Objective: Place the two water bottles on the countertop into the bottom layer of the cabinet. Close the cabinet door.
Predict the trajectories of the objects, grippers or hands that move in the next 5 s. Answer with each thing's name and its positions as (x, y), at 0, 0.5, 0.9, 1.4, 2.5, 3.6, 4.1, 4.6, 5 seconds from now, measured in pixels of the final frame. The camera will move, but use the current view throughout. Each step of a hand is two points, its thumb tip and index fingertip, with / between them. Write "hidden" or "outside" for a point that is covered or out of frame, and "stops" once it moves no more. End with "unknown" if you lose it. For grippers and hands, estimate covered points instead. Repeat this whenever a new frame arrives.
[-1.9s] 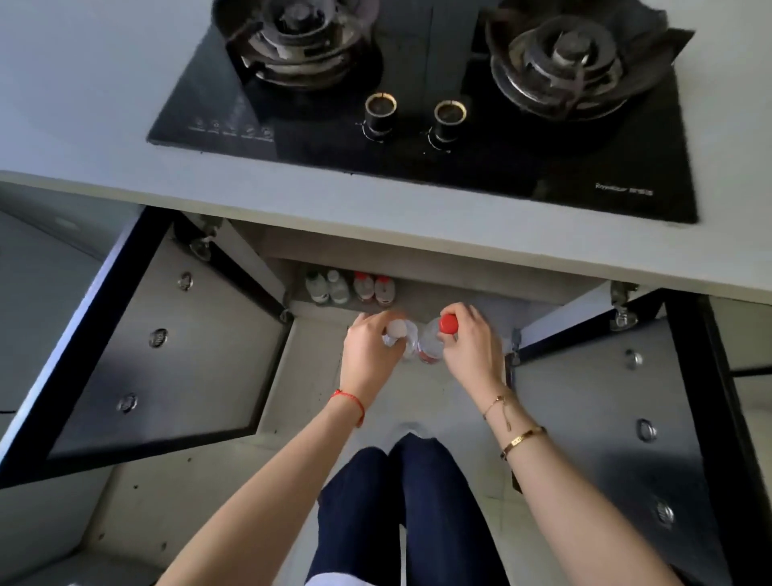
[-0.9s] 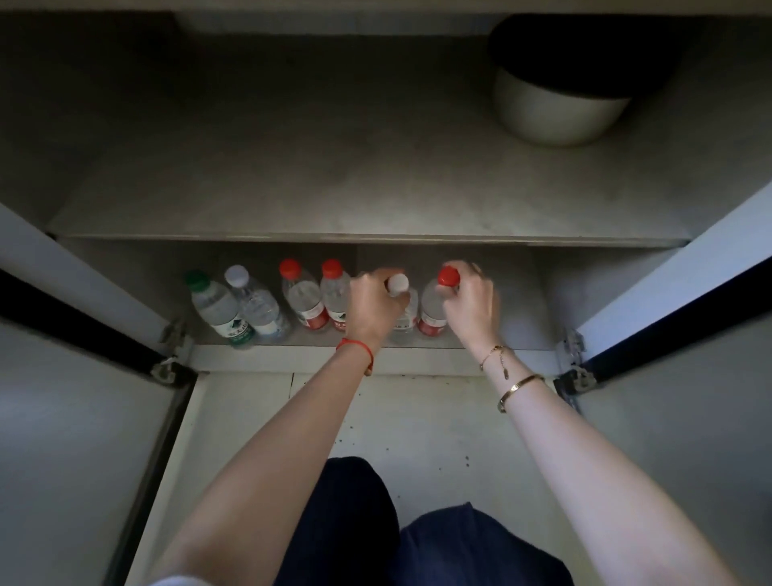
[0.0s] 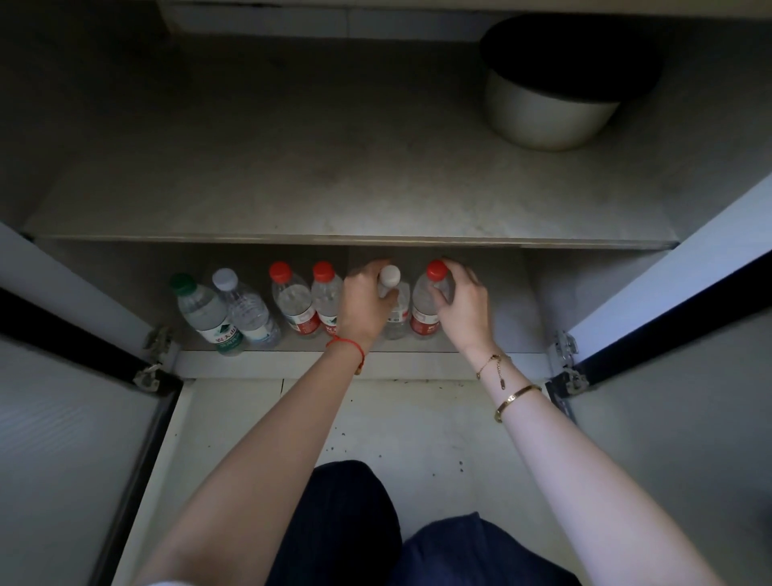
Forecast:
gray cabinet door with three vents: (66, 447) (66, 447) (66, 447) (66, 447) (66, 447) outside outside outside (69, 318)
left hand: (394, 294)/(388, 265) (335, 316)/(328, 286) (291, 332)/(280, 299) (64, 324)/(19, 273) unknown
right hand: (431, 289)/(441, 264) (400, 296)/(412, 259) (352, 307)/(361, 262) (144, 289)/(136, 224) unknown

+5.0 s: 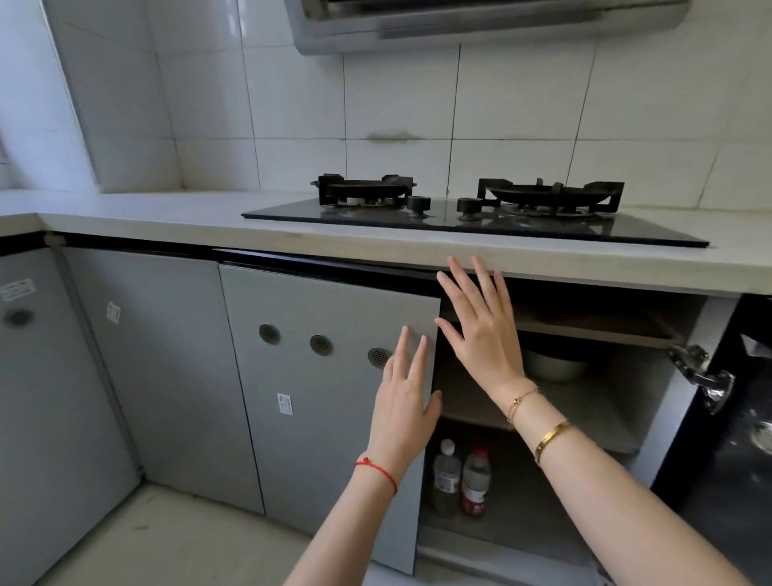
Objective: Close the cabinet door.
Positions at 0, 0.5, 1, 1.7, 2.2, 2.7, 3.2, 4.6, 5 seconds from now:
gray cabinet door with three vents: (730, 459) (730, 459) (730, 459) (730, 459) (730, 459) outside outside (566, 482) (562, 437)
left hand: (436, 388)/(425, 333) (440, 382)/(428, 327) (442, 393)/(433, 339) (742, 571)/(747, 470) outside outside outside (464, 436)/(443, 358) (448, 397)/(434, 328)
right hand: (442, 316)/(447, 271) (445, 305)/(451, 267) (472, 323)/(485, 282) outside unknown

